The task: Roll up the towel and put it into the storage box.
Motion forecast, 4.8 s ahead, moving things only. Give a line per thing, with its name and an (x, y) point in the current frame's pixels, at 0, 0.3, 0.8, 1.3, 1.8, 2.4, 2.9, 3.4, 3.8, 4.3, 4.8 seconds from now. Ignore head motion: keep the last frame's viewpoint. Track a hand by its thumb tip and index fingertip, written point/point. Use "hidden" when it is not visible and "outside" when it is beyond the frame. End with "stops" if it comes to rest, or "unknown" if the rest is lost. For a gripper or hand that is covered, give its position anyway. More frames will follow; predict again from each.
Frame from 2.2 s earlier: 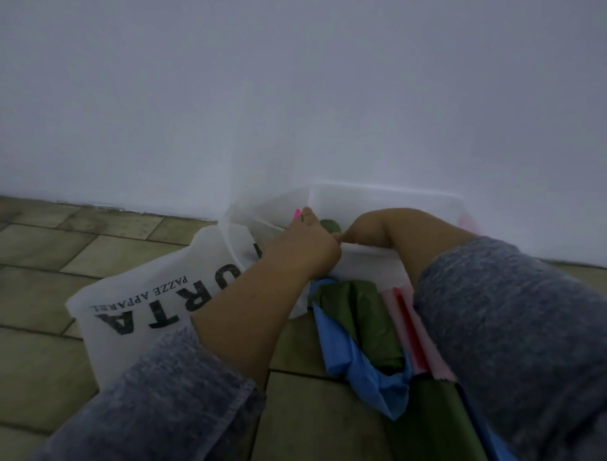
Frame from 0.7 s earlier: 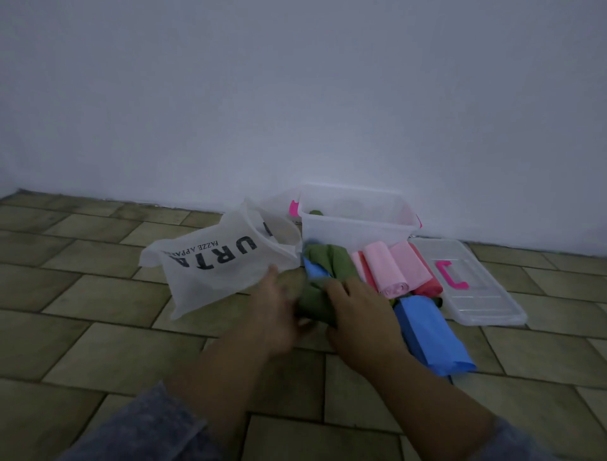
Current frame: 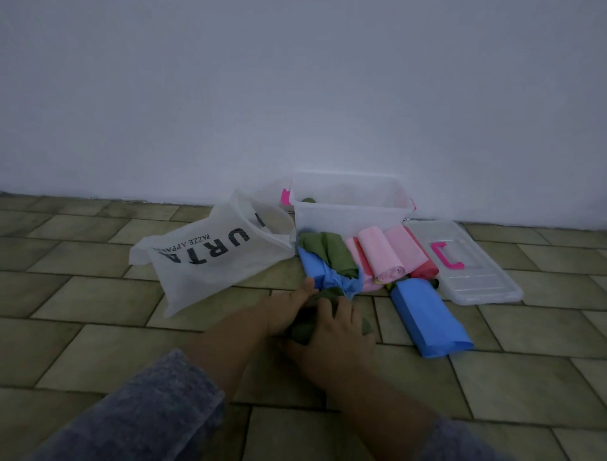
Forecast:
dark green towel: (311, 318) (314, 323) (317, 330) (317, 331) (313, 321) (309, 334) (358, 216) (326, 205) stops
blue towel: (430, 317) (430, 317) (430, 317) (430, 317) (430, 317) (430, 317) (430, 317) (430, 317) (430, 317) (417, 323) (324, 334)
left hand: (315, 279)/(314, 287) (316, 280)/(318, 304) (321, 298)/(318, 294) (310, 331)/(307, 321) (302, 299)/(278, 297) (307, 296)/(300, 278) (313, 202)/(298, 178) (314, 223)/(298, 188) (312, 225)/(297, 189) (319, 339)/(317, 319) (304, 292)/(306, 287)
right hand: (280, 339)/(316, 301) (285, 357)/(308, 321) (337, 353)/(321, 332) (326, 337)/(330, 330) (322, 331)/(320, 307) (316, 337)/(318, 324) (364, 214)/(362, 207) (334, 215)/(335, 216) (332, 198)/(332, 199) (403, 303)/(411, 286) (334, 353)/(326, 325)

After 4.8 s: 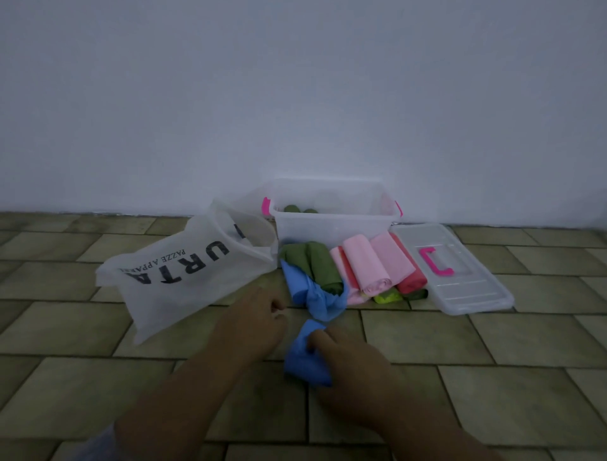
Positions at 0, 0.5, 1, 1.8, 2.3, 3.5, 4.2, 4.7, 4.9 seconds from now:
blue towel: (307, 355) (320, 363) (301, 371) (291, 352) (294, 351) (301, 345) (301, 351) (301, 338) (321, 305)
left hand: (283, 311)/(285, 306) (311, 351)/(315, 337) (289, 324)/(299, 328) (313, 313)/(309, 322) (311, 338)/(304, 340) (301, 362)/(296, 326) (294, 321)/(265, 299) (294, 297)/(286, 276) (291, 244)/(278, 223)
right hand: (316, 379)/(307, 348) (322, 393)/(330, 362) (321, 396)/(317, 365) (313, 382)/(310, 352) (328, 376)/(311, 356) (313, 345)/(313, 335) (304, 355)/(307, 332) (296, 342)/(305, 313) (322, 306)/(319, 287)

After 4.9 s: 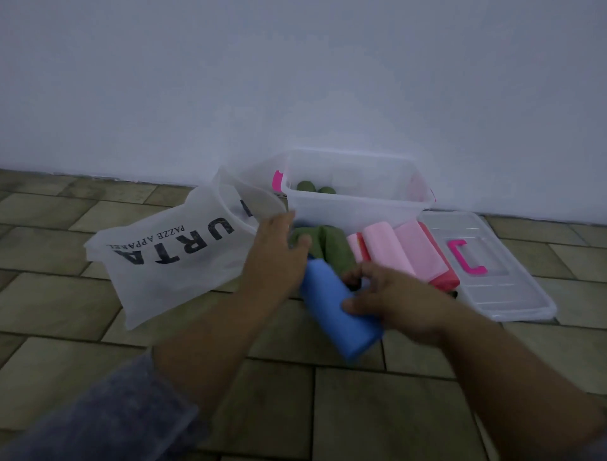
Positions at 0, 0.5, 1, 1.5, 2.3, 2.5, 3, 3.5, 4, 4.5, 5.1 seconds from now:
blue towel: (338, 309) (356, 182) (343, 192) stops
light pink towel: (398, 249) (398, 249) (398, 249) (385, 260) (282, 357) (284, 355) (293, 363) (286, 337) (300, 350) (385, 197) (361, 195)
left hand: (305, 230)/(292, 205) (303, 219)/(285, 173) (300, 220)/(287, 173) (282, 346)/(278, 315) (299, 313)/(309, 317) (295, 306)/(304, 321) (291, 352)/(290, 334) (274, 296)/(251, 296) (301, 304)/(299, 286) (317, 183)/(285, 158) (315, 186)/(280, 167)
right hand: (339, 308)/(335, 283) (356, 181)/(357, 177) (348, 186)/(348, 186) (372, 251)/(389, 221) (306, 377)/(281, 345) (308, 373)/(282, 340) (303, 351)/(291, 331) (294, 339)/(300, 325) (298, 350)/(310, 337) (390, 195)/(398, 180) (368, 216)/(369, 213)

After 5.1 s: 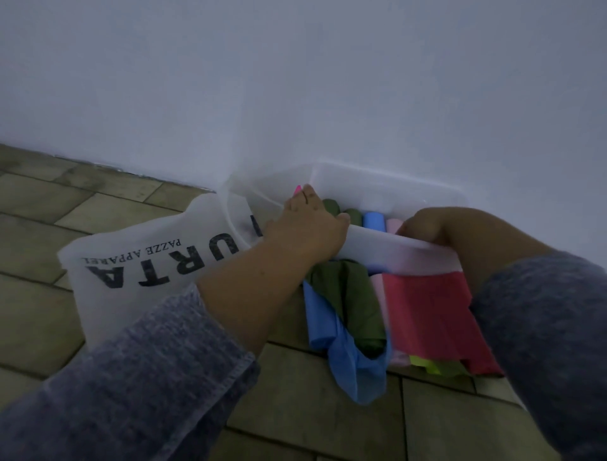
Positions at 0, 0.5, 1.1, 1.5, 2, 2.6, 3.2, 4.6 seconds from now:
coral red towel: (432, 317) (432, 317) (440, 305) (317, 379) (287, 426) (285, 417) (292, 427) (295, 442)
left hand: (342, 212)/(303, 182) (323, 302)/(303, 283) (301, 397)/(286, 345) (233, 301)/(235, 271) (317, 347)/(315, 379) (309, 355)/(300, 360) (319, 365)/(308, 373) (277, 454)/(297, 415)
right hand: (400, 252)/(399, 246) (482, 256)/(483, 259) (455, 302)/(473, 300) (332, 431)/(326, 402) outside/(288, 406) outside/(279, 410) outside outside

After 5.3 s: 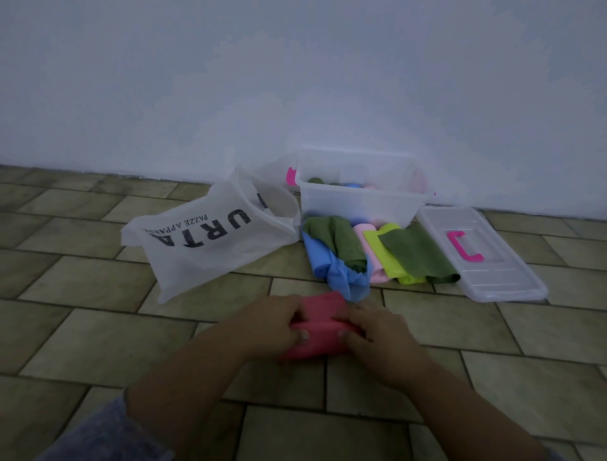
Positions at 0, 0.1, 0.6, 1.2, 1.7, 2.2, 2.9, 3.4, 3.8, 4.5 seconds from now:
coral red towel: (319, 328) (321, 325) (311, 316) (316, 322) (394, 180) (382, 187) (378, 188) (386, 190) stops
dark green towel: (420, 254) (420, 254) (420, 254) (420, 254) (420, 254) (420, 254) (420, 254) (414, 247) (430, 254) (334, 328)
left hand: (309, 332)/(309, 314) (311, 325)/(311, 306) (299, 289)/(284, 278) (306, 284)/(309, 258) (331, 174)/(300, 153) (328, 178)/(297, 160) (330, 176)/(298, 160) (338, 325)/(322, 274) (342, 335)/(326, 280) (345, 270)/(350, 275)
right hand: (336, 328)/(328, 309) (335, 322)/(332, 308) (318, 322)/(319, 306) (318, 318)/(327, 320) (399, 179)/(404, 168) (385, 191)/(395, 188) (379, 180)/(382, 182) (429, 258)/(438, 248) (437, 246)/(446, 251) (346, 347)/(338, 302)

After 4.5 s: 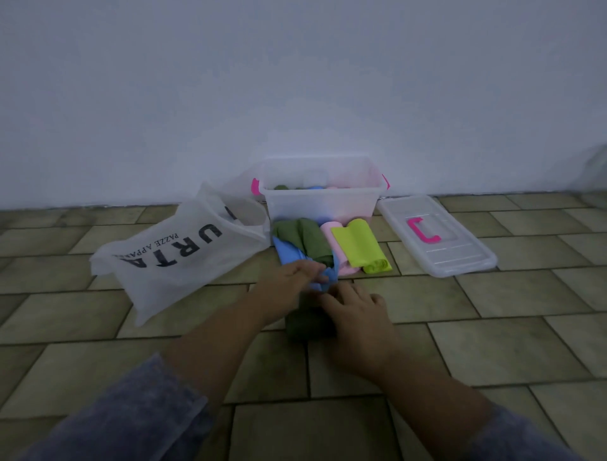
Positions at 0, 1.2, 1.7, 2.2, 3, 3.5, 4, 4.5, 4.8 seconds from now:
dark green towel: (309, 321) (328, 320) (336, 330) (337, 334) (337, 323) (329, 297) (357, 157) (340, 183) (342, 186)
left hand: (314, 266)/(320, 270) (321, 315)/(317, 300) (316, 318)/(315, 325) (324, 326)/(317, 327) (322, 300)/(306, 288) (322, 258)/(317, 248) (299, 194)/(267, 175) (301, 200)/(268, 174) (300, 202)/(268, 174)
right hand: (323, 336)/(311, 296) (316, 354)/(329, 318) (352, 339)/(354, 325) (345, 318)/(349, 311) (347, 319)/(347, 323) (340, 306)/(343, 291) (363, 155)/(364, 151) (346, 183)/(353, 181) (341, 184)/(347, 186)

